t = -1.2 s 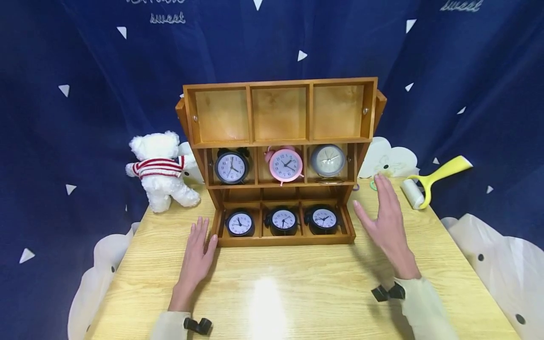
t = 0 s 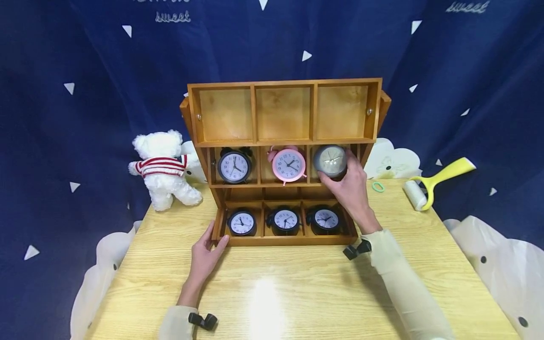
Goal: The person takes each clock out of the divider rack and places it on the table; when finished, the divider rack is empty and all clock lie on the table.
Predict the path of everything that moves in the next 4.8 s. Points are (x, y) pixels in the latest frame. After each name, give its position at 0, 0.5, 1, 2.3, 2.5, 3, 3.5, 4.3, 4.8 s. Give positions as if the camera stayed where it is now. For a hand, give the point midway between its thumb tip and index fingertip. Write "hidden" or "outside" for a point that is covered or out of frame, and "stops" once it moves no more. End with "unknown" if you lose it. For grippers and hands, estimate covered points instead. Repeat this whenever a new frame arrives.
gray-blue alarm clock: (331, 161) (331, 161) (329, 162) (338, 162) (341, 163) (357, 172) (379, 181) (386, 186) (381, 189)
right hand: (334, 161) (332, 162) (331, 162) (339, 163) (343, 164) (361, 172) (381, 182) (387, 187) (383, 190)

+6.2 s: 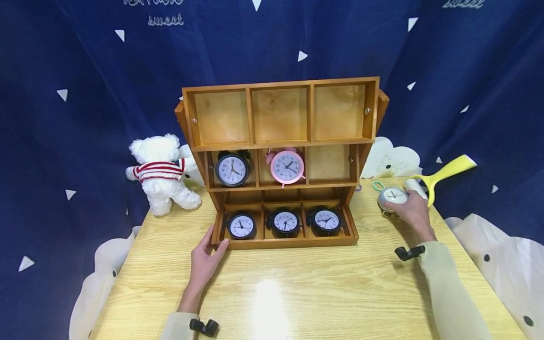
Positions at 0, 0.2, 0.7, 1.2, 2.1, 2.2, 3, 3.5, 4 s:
right hand: (397, 197) (397, 197) (396, 202) (401, 192) (395, 184) (394, 184) (362, 185) (321, 184) (304, 176)

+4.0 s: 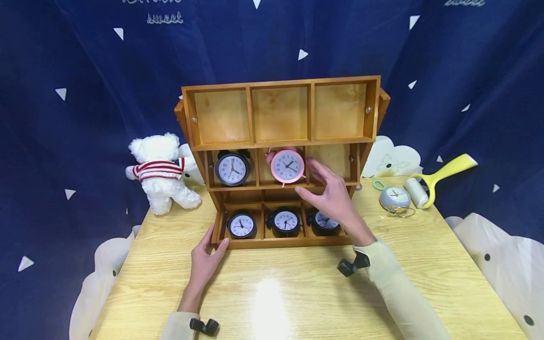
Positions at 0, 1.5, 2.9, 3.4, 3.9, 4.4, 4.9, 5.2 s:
pink twin-bell alarm clock: (287, 166) (279, 167) (285, 172) (300, 177) (327, 186) (352, 191) (382, 202) (392, 203)
right hand: (304, 175) (281, 169) (287, 175) (302, 181) (330, 190) (356, 196) (386, 206) (393, 207)

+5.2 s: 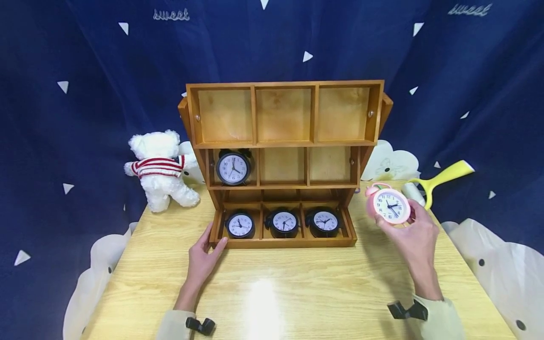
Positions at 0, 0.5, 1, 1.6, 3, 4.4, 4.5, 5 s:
pink twin-bell alarm clock: (390, 206) (377, 207) (371, 211) (365, 206) stops
right hand: (392, 210) (378, 211) (371, 212) (364, 211) (365, 209) (357, 210) (351, 211) (333, 217)

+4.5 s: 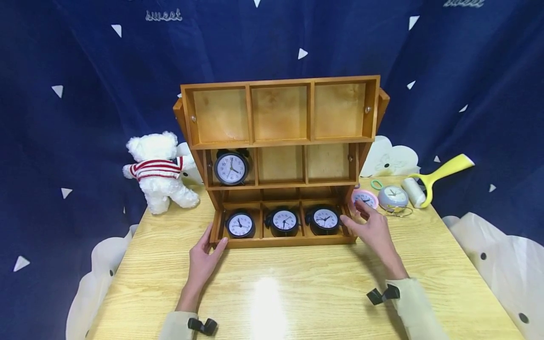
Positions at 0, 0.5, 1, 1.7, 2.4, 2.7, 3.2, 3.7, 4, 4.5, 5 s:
black twin-bell alarm clock: (325, 219) (325, 219) (324, 219) (322, 220) (325, 219) (325, 219) (326, 216) (332, 212) (338, 216) (363, 221) (380, 222)
right hand: (351, 208) (333, 215) (329, 218) (327, 220) (329, 218) (328, 221) (327, 218) (331, 214) (340, 216) (365, 221) (381, 223)

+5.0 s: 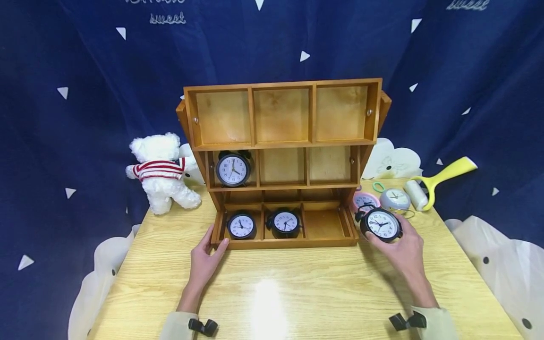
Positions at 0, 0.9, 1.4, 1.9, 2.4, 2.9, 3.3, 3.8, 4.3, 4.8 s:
black twin-bell alarm clock: (382, 225) (425, 237) (433, 240) (439, 240) stops
right hand: (383, 225) (425, 237) (436, 239) (439, 239) (442, 238) (441, 230) (427, 226) (396, 226) (366, 224) (333, 222)

